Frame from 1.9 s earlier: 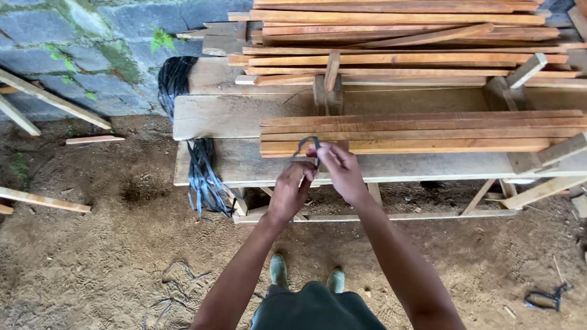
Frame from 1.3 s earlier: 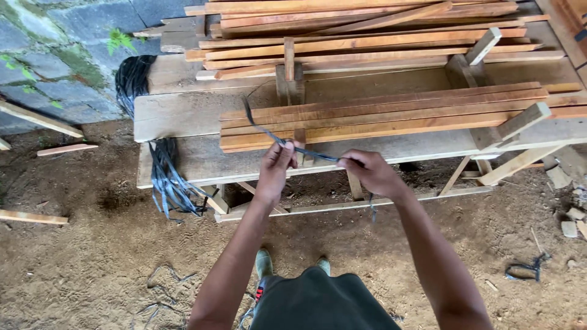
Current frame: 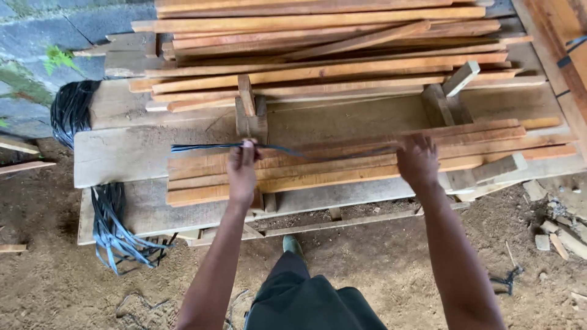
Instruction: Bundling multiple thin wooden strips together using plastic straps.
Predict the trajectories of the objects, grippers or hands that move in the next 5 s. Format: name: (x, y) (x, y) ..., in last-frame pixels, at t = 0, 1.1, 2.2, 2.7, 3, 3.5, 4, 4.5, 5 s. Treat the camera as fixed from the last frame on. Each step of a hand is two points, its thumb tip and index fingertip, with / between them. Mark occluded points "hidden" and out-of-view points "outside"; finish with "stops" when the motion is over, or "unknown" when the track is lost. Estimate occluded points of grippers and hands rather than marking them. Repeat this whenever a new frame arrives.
black plastic strap: (307, 155) (350, 153) (354, 149) (355, 142) (353, 140) (340, 141) (325, 141) (324, 143) (328, 159)
left hand: (247, 144)/(253, 145) (285, 145)/(289, 144) (274, 147)/(259, 141) (295, 178)/(286, 155) (293, 175)/(287, 155) (309, 208)/(315, 195) (313, 197)/(317, 188) (301, 214)/(302, 198) (313, 199)/(307, 198)
right hand: (399, 149)/(402, 142) (321, 143)/(317, 143) (320, 142)/(320, 140) (315, 132)/(314, 131) (312, 137)/(312, 138) (314, 139)/(313, 143) (315, 145)/(316, 150) (307, 138)/(311, 141) (319, 145)/(324, 145)

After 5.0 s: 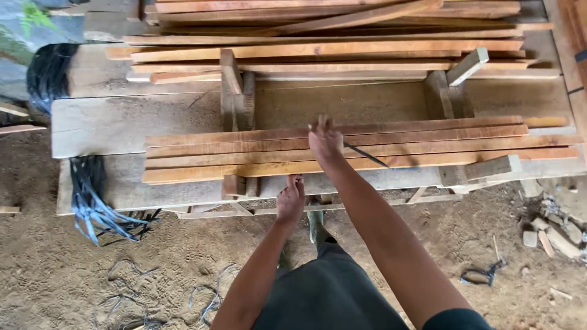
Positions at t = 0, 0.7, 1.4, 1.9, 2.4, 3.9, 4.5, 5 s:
black plastic strap: (321, 142) (293, 169) (285, 165) (281, 175) (278, 171) (270, 138) (272, 140) (273, 148)
left hand: (303, 184)/(297, 182) (286, 204)/(279, 202) (286, 198)/(278, 190) (282, 229)/(280, 224) (276, 197)/(278, 201) (272, 117)/(272, 114) (277, 120)/(279, 115) (280, 120)/(281, 134)
right hand: (312, 127)/(318, 127) (298, 139)/(298, 130) (290, 188)/(284, 177) (279, 167)/(276, 159) (279, 165)/(278, 163) (279, 110)/(278, 115) (285, 119)/(284, 125) (287, 116)/(289, 120)

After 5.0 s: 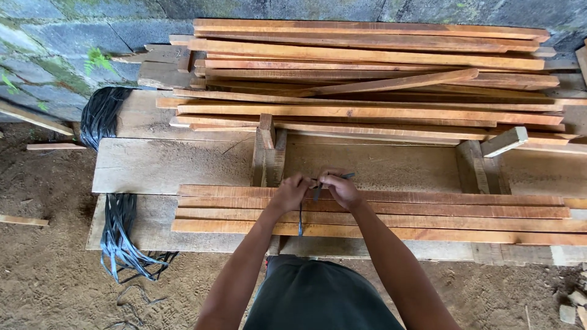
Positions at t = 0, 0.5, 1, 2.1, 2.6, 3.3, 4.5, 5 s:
black plastic strap: (301, 204) (296, 204) (294, 199) (304, 193) (304, 188) (306, 192) stops
left hand: (310, 177)/(310, 189) (304, 188)/(299, 186) (303, 175)/(299, 173) (305, 170)/(303, 170) (298, 170)/(301, 170) (301, 174)/(303, 169) (298, 188)/(296, 191) (295, 169)/(305, 174)
right hand: (318, 174)/(320, 178) (309, 182)/(310, 177) (311, 177)/(309, 170) (308, 159)/(310, 158) (306, 160)/(304, 165) (311, 167)/(310, 172) (309, 171)/(308, 178) (308, 166)/(307, 173)

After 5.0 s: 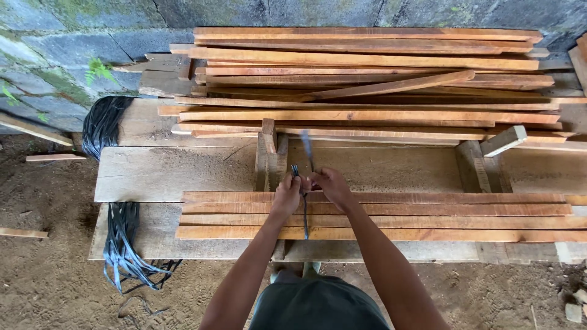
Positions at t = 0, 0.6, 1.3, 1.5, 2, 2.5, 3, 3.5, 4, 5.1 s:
left hand: (296, 176)/(306, 181) (301, 194)/(307, 200) (299, 190)/(307, 194) (294, 182)/(302, 189) (291, 194)/(300, 199) (297, 198)/(305, 200) (297, 196)/(304, 196) (295, 201)/(303, 204) (300, 194)/(302, 200) (297, 190)/(305, 197)
right hand: (309, 173)/(308, 180) (316, 168)/(308, 172) (304, 155)/(308, 162) (307, 162)/(307, 169) (302, 160)/(302, 169) (300, 173)/(309, 168) (304, 156)/(310, 163) (300, 167)/(303, 175) (306, 157)/(305, 169) (301, 160)/(301, 171)

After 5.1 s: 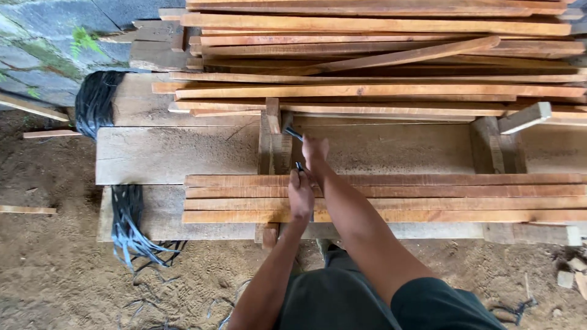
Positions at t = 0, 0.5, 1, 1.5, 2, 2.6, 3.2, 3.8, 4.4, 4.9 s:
black plastic strap: (311, 183) (311, 183) (309, 183) (309, 192) (308, 183) (308, 185) (309, 192) (307, 195) (306, 191) (308, 189)
left hand: (300, 171)/(310, 178) (300, 175)/(309, 179) (297, 171)/(305, 178) (298, 177)/(302, 185) (298, 174)/(306, 178) (305, 163)/(309, 166) (297, 158)/(302, 157) (298, 167)/(293, 175) (302, 164)/(305, 173) (309, 175)/(305, 167)
right hand: (305, 138)/(304, 150) (301, 139)/(305, 146) (300, 137)/(304, 144) (307, 138)/(306, 149) (303, 142)/(304, 153) (324, 141)/(325, 146) (313, 190)/(310, 186) (307, 193)/(308, 185) (313, 190)/(309, 183) (326, 169)/(321, 178)

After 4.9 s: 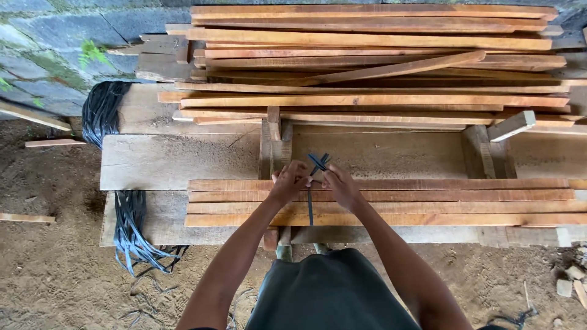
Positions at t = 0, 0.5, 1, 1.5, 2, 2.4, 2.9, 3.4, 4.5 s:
left hand: (309, 177)/(305, 170) (314, 179)/(307, 176) (312, 179)/(306, 181) (309, 180)/(303, 179) (302, 188)/(303, 181) (303, 183)/(293, 180) (301, 182)/(303, 179) (309, 183)/(302, 182) (307, 175)/(305, 181)
right hand: (326, 171)/(321, 180) (297, 148)/(293, 152) (314, 184)/(311, 177) (311, 185)/(308, 182) (309, 185)/(308, 183) (308, 183)/(308, 182) (307, 181)/(308, 183) (308, 179)/(307, 183) (313, 164)/(313, 168)

